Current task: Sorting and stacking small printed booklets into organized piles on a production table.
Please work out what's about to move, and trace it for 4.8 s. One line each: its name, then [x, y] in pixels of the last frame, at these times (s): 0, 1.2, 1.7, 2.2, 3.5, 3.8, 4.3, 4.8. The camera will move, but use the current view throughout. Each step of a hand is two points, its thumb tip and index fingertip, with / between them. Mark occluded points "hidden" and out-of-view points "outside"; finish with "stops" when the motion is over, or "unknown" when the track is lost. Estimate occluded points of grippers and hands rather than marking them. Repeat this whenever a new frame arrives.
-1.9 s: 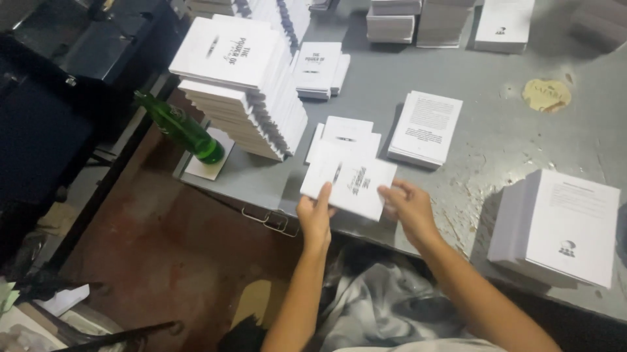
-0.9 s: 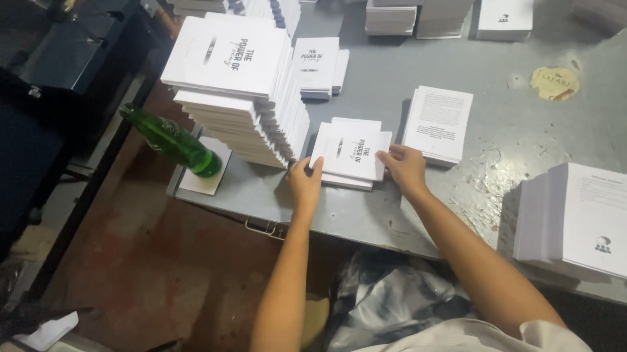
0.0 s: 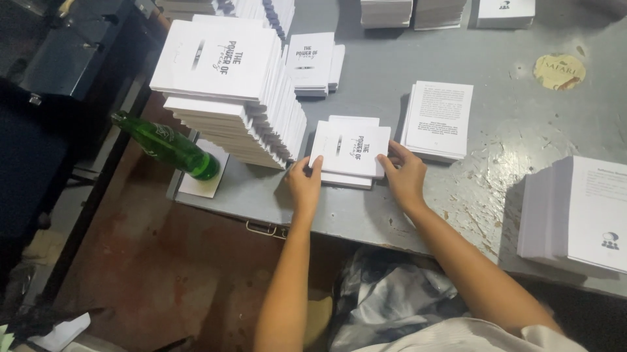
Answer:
short stack of text pages: [438, 119] [438, 119] [438, 119] [438, 119] [438, 119] [440, 120] [438, 200] [434, 220]
left hand: [320, 158]/[310, 160] [324, 179]/[307, 163] [325, 179]/[308, 162] [324, 180]/[306, 167] [439, 156]/[439, 143] [425, 134]/[409, 112] [430, 218]/[424, 197] [455, 212]/[463, 224]
right hand: [380, 156]/[391, 141] [379, 158]/[391, 142] [380, 158]/[391, 142] [382, 162]/[392, 149] [523, 262]/[513, 226] [468, 167]/[479, 148] [475, 247]/[493, 219] [457, 205]/[472, 182]

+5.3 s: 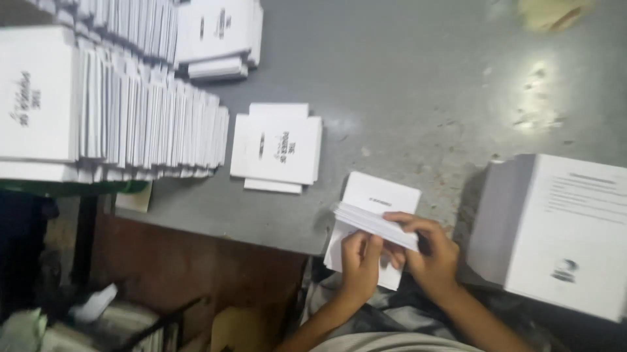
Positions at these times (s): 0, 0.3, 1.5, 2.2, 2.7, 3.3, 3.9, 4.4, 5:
short stack of text pages: [374, 227] [374, 225] [374, 225] [374, 225] [378, 204] [375, 96] stops
booklet section with text page: [377, 226] [378, 237] [379, 239] [383, 264] [431, 320] [385, 231] [376, 229] stops
booklet section with people icon: hidden hidden hidden hidden hidden hidden hidden [566, 222] [588, 260]
left hand: [378, 235]/[394, 246] [374, 232]/[394, 242] [377, 242]/[363, 210] [360, 342]/[387, 320] [385, 261]/[402, 239] [390, 151]/[396, 147] outside [607, 255]/[619, 271] [560, 236]/[603, 273]
right hand: [403, 234]/[406, 233] [408, 237]/[407, 239] [398, 236]/[411, 232] [422, 267]/[408, 258] [463, 319]/[461, 313] [404, 243]/[423, 225] [626, 224]/outside [592, 229]/outside outside

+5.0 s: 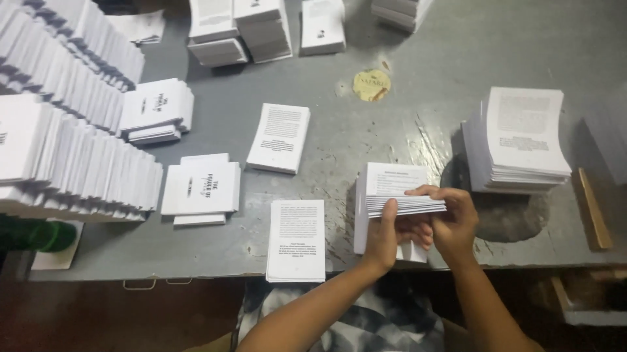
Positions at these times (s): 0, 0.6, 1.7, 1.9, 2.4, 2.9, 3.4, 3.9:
booklet section with text page: [296, 241] [296, 241] [296, 241] [296, 241] [301, 238] [251, 247] [262, 248] [270, 249]
booklet section with people icon: [406, 206] [405, 209] [415, 234] [421, 227] [373, 274] [320, 274] [313, 258] [310, 257]
left hand: [389, 195]/[424, 219] [387, 202]/[423, 227] [410, 243]/[428, 260] [415, 268]/[422, 278] [283, 266]/[298, 275] [239, 285]/[239, 297] [251, 282]/[250, 283] [264, 286]/[261, 277]
right hand: [427, 201]/[434, 197] [424, 200]/[434, 197] [427, 240]/[423, 211] [443, 229]/[438, 225] [390, 266]/[387, 254] [335, 270]/[343, 250] [322, 255]/[334, 234] [319, 255]/[333, 232]

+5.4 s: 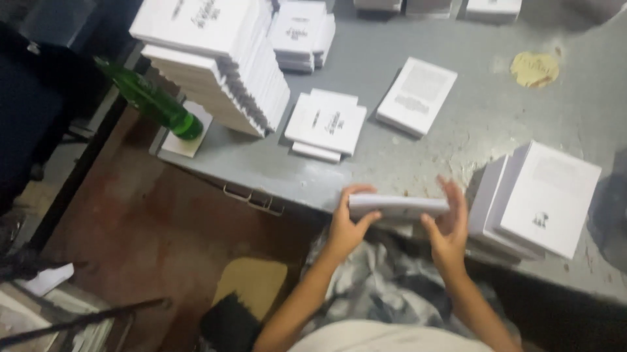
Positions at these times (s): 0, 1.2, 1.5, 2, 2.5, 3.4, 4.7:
booklet section with text page: [399, 207] [390, 236] [376, 261] [363, 258] [361, 244] [334, 116] [327, 119]
left hand: [383, 216]/[371, 196] [360, 224]/[350, 222] [359, 247]/[363, 236] [350, 241]/[351, 233] [349, 226]/[356, 219] [286, 143]/[291, 124] [285, 151]/[291, 125]
right hand: [422, 215]/[455, 185] [416, 249]/[415, 227] [398, 265]/[388, 250] [377, 260]/[371, 245] [376, 247]/[372, 233] [338, 112]/[349, 109] [339, 117]/[351, 115]

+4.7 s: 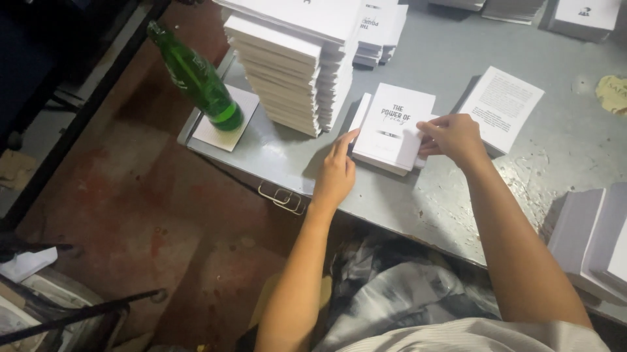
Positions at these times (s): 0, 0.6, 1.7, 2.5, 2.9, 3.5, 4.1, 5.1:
short stack of text pages: [500, 110] [500, 110] [494, 118] [478, 228] [455, 231] [466, 230] stops
booklet section with text page: hidden hidden hidden hidden hidden [515, 222] [524, 219] [502, 235]
left hand: [346, 159]/[359, 131] [348, 158]/[360, 132] [526, 145]/[512, 100] [508, 249]/[507, 215] [482, 227]/[486, 251] [506, 224]/[506, 251] [511, 227]/[505, 241] [478, 260]/[483, 278]
right hand: [417, 127]/[427, 125] [461, 190]/[460, 174] [519, 302]/[506, 292] [503, 226]/[543, 207] [491, 230]/[518, 214] [494, 247]/[503, 244] [508, 245]/[512, 248] [502, 255]/[516, 241]

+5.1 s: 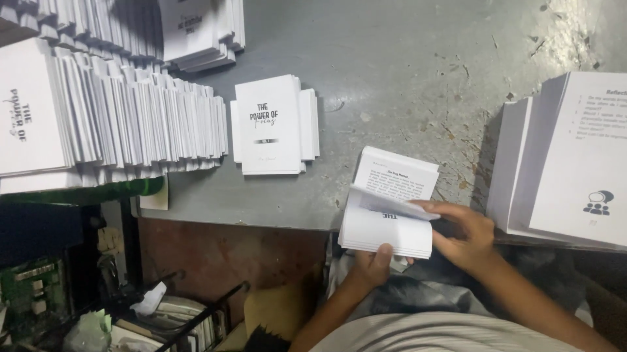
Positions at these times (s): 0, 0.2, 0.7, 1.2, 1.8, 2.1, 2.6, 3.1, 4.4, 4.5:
short stack of text pages: [391, 196] [391, 196] [391, 196] [391, 196] [388, 118] [381, 40] stops
booklet section with text page: [388, 225] [388, 229] [385, 228] [400, 227] [410, 291] [408, 222] [388, 190] stops
tall stack of pages with people icon: [576, 158] [576, 158] [576, 158] [576, 158] [576, 158] [576, 158] [576, 158] [576, 158] [556, 195] [546, 185]
left hand: [394, 244]/[411, 256] [393, 245]/[411, 251] [379, 256]/[411, 246] [399, 305]/[389, 286] [379, 170]/[401, 153] [383, 93]/[399, 72] [385, 130]/[403, 117] [481, 188]/[505, 165] [552, 231]/[541, 159] [545, 216]/[545, 161]
right hand: [422, 228]/[430, 208] [422, 232]/[432, 207] [408, 232]/[399, 218] [451, 233]/[433, 220] [458, 289]/[446, 279] [435, 223]/[443, 196] [411, 185]/[434, 157] outside outside outside

